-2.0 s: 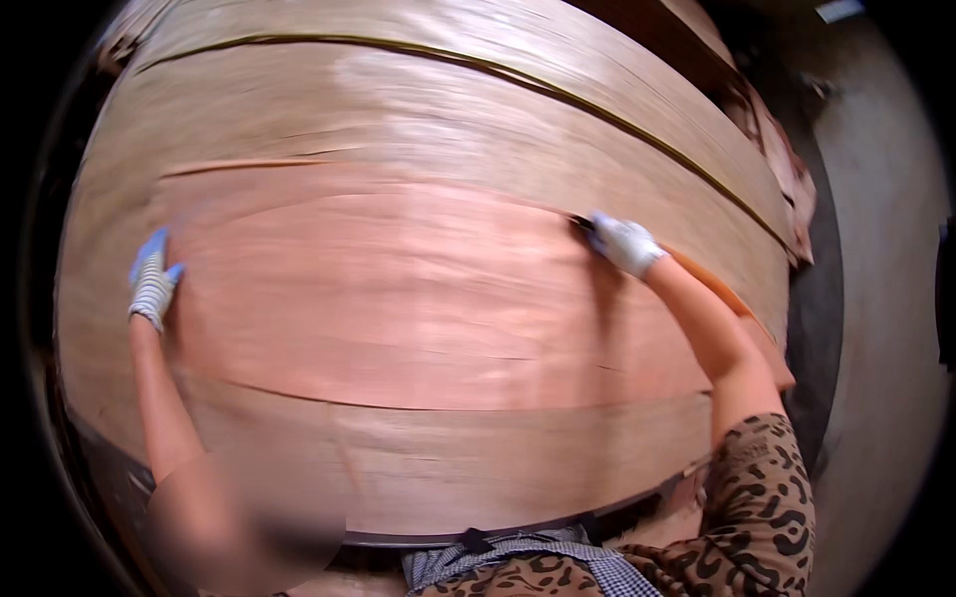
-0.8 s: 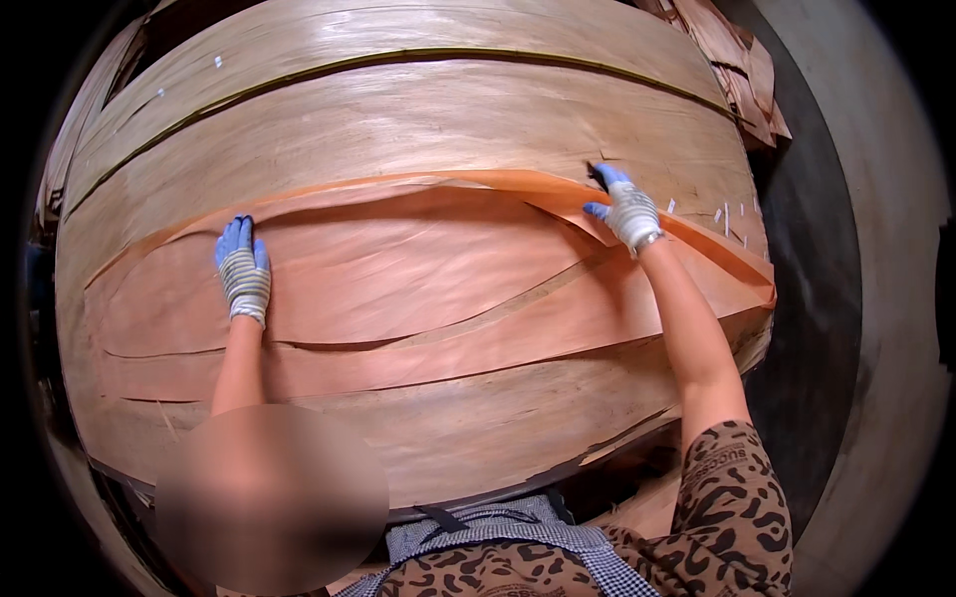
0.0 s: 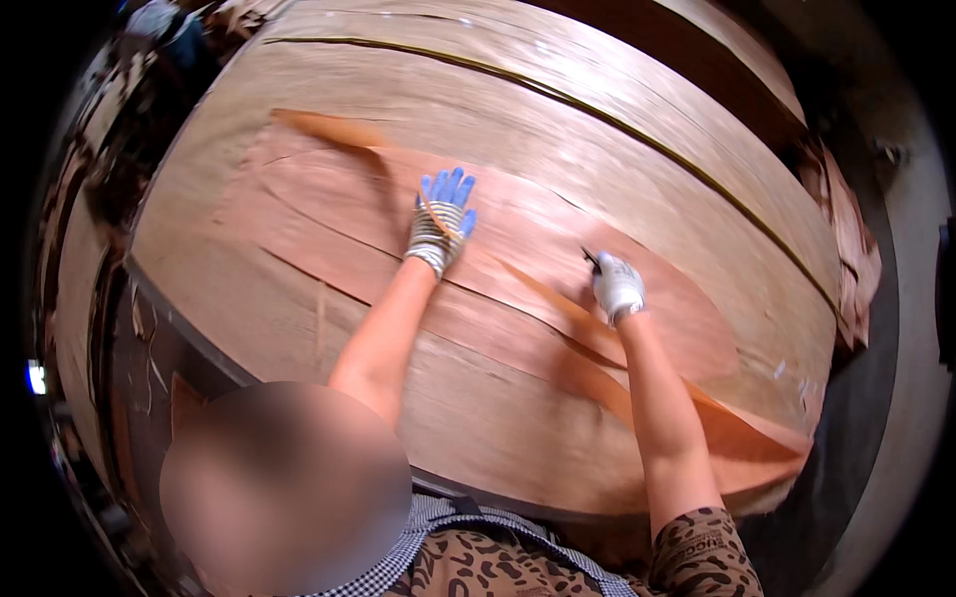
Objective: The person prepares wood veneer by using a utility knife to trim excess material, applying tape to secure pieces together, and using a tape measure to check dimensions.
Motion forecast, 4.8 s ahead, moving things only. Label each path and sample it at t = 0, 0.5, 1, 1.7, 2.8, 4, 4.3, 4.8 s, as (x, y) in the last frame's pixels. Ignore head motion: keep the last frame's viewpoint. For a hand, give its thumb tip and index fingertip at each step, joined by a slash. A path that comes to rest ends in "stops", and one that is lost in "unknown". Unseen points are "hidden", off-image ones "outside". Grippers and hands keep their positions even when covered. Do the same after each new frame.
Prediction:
black utility knife: (593, 261) (584, 281) (594, 269) (590, 279) (617, 260) (744, 567) (771, 535) (778, 467)
long pink veneer sheet: (500, 325) (421, 328) (434, 303) (431, 322) (431, 322) (703, 409) (701, 405) (706, 424)
left hand: (470, 212)/(468, 178) (239, 244)/(213, 218) (188, 390)/(150, 384) (252, 217)/(270, 216) (464, 281)/(468, 253) (735, 454)/(719, 458) (722, 450)/(717, 451) (762, 492)/(759, 481)
right hand: (602, 270)/(599, 265) (592, 283)/(594, 280) (599, 278)/(598, 275) (596, 280)/(596, 272) (615, 269)/(613, 269) (740, 565)/(740, 561) (769, 531)/(765, 529) (784, 454)/(781, 461)

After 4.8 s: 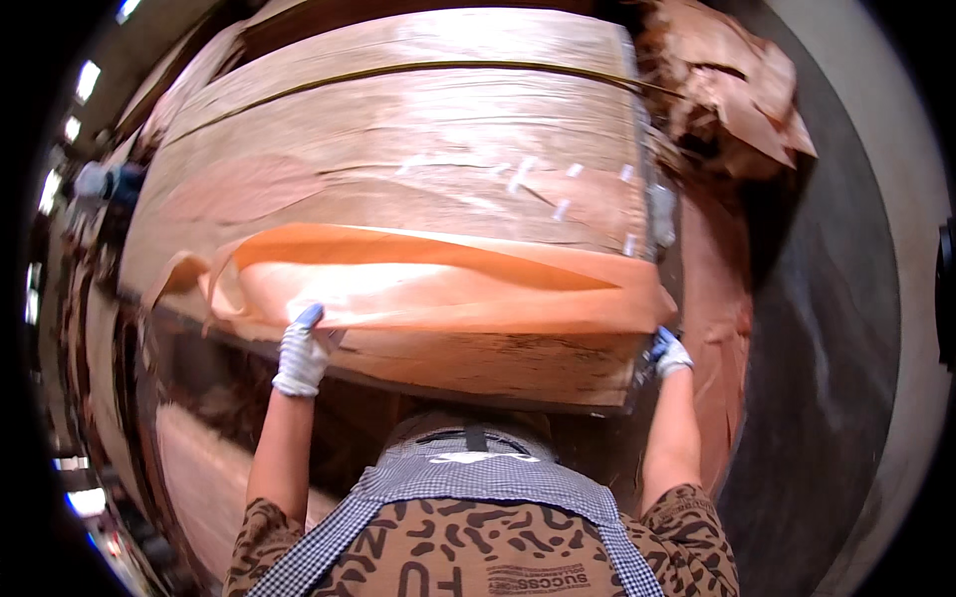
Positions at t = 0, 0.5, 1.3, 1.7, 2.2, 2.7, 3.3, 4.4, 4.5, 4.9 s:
black utility knife: (657, 345) (696, 310) (479, 315) (472, 331) (561, 329) (736, 412) (587, 257) (671, 418) (675, 409) (672, 397)
long pink veneer sheet: (426, 287) (428, 287) (367, 271) (399, 292) (388, 281) (391, 368) (396, 337) (456, 315) stops
left hand: (314, 311)/(320, 300) (276, 308)/(278, 298) (164, 275)/(168, 272) (178, 281)/(181, 276) (179, 287)/(188, 284) (192, 353)/(203, 349) (176, 250)/(180, 259) (250, 329)/(235, 331) (247, 329)/(237, 332) (244, 326)/(240, 318)
right hand: (659, 321)/(658, 333) (709, 276)/(716, 282) (462, 315)/(490, 295) (456, 327)/(464, 332) (546, 312)/(556, 304) (712, 388)/(727, 372) (579, 260)/(593, 251) (661, 406)/(665, 403) (664, 400)/(669, 397) (658, 384)/(659, 385)

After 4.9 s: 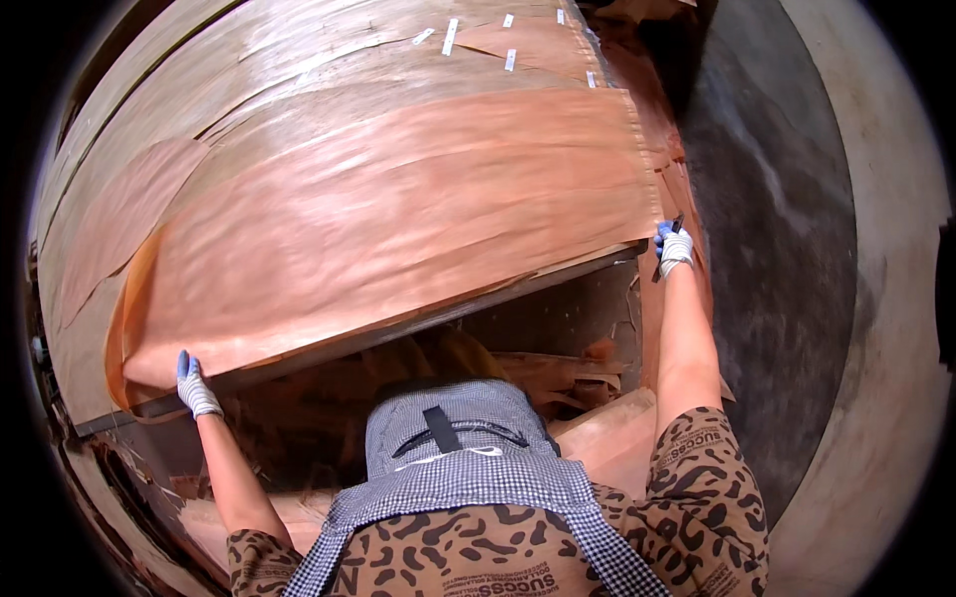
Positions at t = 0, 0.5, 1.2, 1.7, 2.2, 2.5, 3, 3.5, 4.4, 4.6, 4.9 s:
black utility knife: (674, 231) (641, 240) (570, 228) (303, 279) (189, 359) (181, 379) (349, 238) (695, 216) (392, 245) stops
long pink veneer sheet: (396, 231) (386, 242) (343, 224) (343, 224) (343, 224) (343, 224) (343, 224) (343, 224) (351, 223) (354, 219) (338, 185)
left hand: (188, 360)/(178, 354) (192, 377)/(177, 372) (201, 359)/(184, 356) (216, 357)/(196, 350) (205, 371)/(173, 372) (208, 372)/(168, 376) (325, 251)/(301, 224) (342, 249)/(321, 219) (285, 205)/(279, 162) (277, 207)/(273, 165) (219, 192)/(219, 193)
right hand: (655, 222)/(656, 223) (627, 233)/(627, 235) (565, 230)/(567, 216) (329, 273)/(329, 270) (218, 335)/(214, 330) (205, 351)/(209, 341) (380, 231)/(384, 227) (694, 217)/(698, 214) (415, 258)/(421, 249) stops

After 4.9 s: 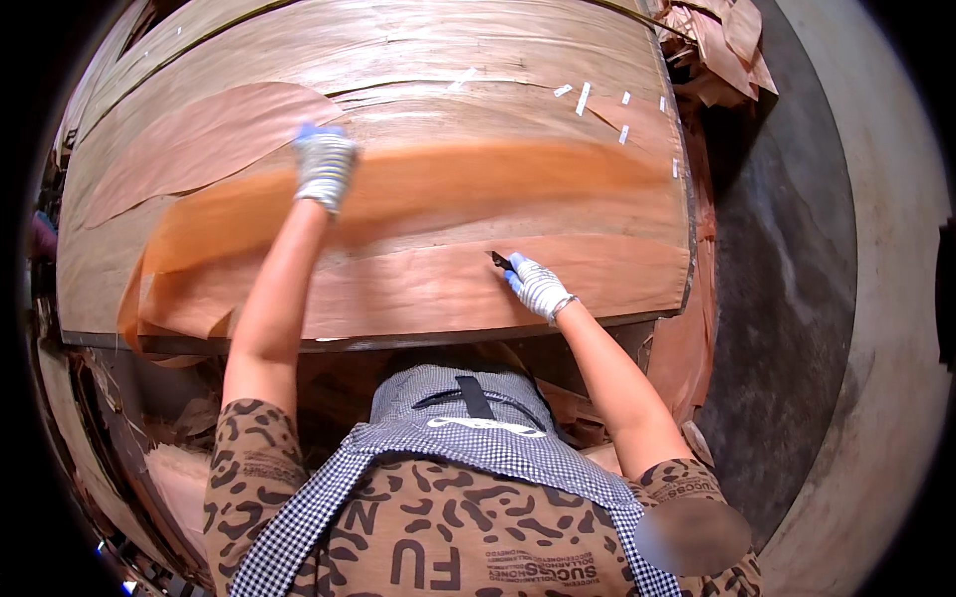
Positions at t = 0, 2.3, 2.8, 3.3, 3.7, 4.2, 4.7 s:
black utility knife: (503, 263) (548, 239) stops
long pink veneer sheet: (403, 187) (764, 414) (696, 444) (727, 260) (796, 228) (794, 201) (790, 77)
left hand: (342, 159)/(342, 160) (699, 376)/(699, 371) (663, 335)/(661, 327) (828, 183)/(829, 183) (870, 195)/(872, 192) (851, 131)/(849, 116) (714, 57)/(705, 55)

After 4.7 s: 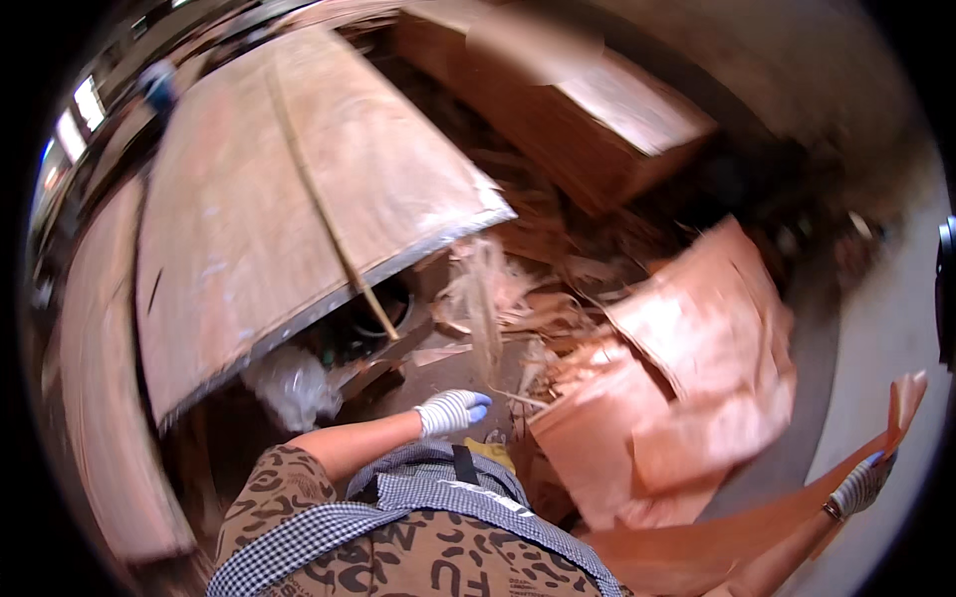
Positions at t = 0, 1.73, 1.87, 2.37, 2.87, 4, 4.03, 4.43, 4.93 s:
white tape strip: hidden (341, 423) (308, 471) (386, 345) (677, 261) (136, 461) (132, 457) (118, 391) (139, 380)
left hand: (483, 415)/(487, 405) (340, 467)/(338, 461) (330, 403)/(324, 391) (385, 363)/(376, 346) (395, 336)/(396, 323) (151, 488)/(152, 487) (150, 495)/(151, 494) (127, 491)/(128, 492) (149, 341)/(152, 331)
right hand: (888, 446)/(889, 453) (334, 371)/(342, 383) (364, 412)/(365, 411) (398, 325)/(403, 327) (657, 293)/(659, 293) (119, 415)/(121, 421) (114, 405)/(115, 410) (127, 354)/(129, 357) (165, 357)/(166, 358)

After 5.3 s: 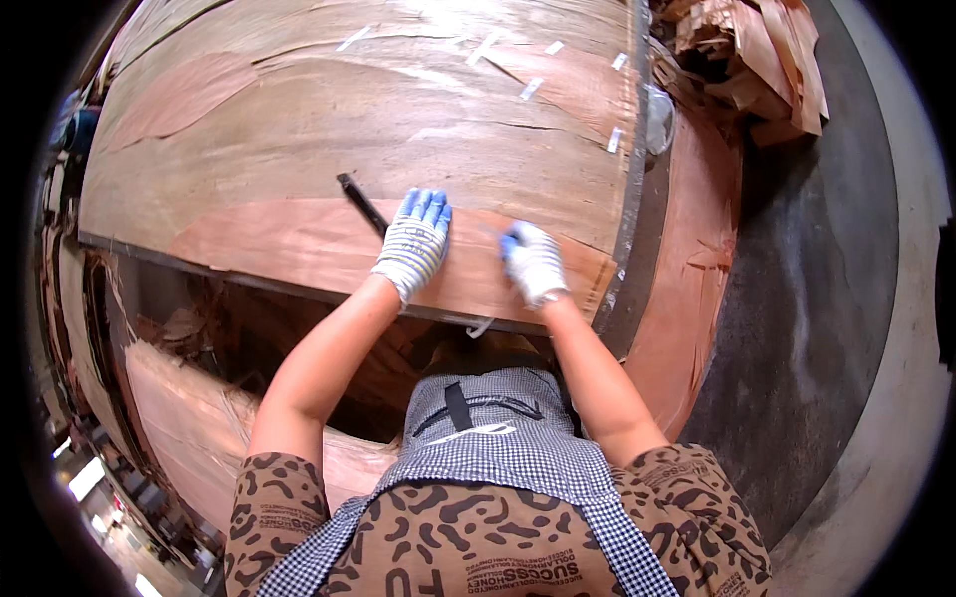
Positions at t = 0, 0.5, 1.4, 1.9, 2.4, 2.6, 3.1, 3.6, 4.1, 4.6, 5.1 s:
white tape strip: (484, 325) (560, 324) (209, 268) (248, 275) (318, 229) (296, 179) (282, 173) (283, 162) (208, 196) (133, 167) (130, 154)
left hand: (445, 231)/(447, 206) (576, 276)/(592, 257) (191, 261)/(187, 250) (202, 236)/(198, 215) (256, 193)/(263, 170) (241, 126)/(241, 102) (269, 105)/(277, 83) (283, 86)/(296, 68) (161, 155)/(162, 139) (118, 170)/(117, 159) (108, 171)/(107, 163)
right hand: (508, 244)/(509, 249) (594, 263)/(587, 274) (195, 245)/(201, 249) (262, 217)/(265, 226) (320, 169)/(325, 169) (286, 100)/(290, 105) (286, 90)/(293, 98) (302, 69)/(307, 74) (204, 174)/(205, 177) (134, 141)/(137, 142) (125, 138)/(126, 141)

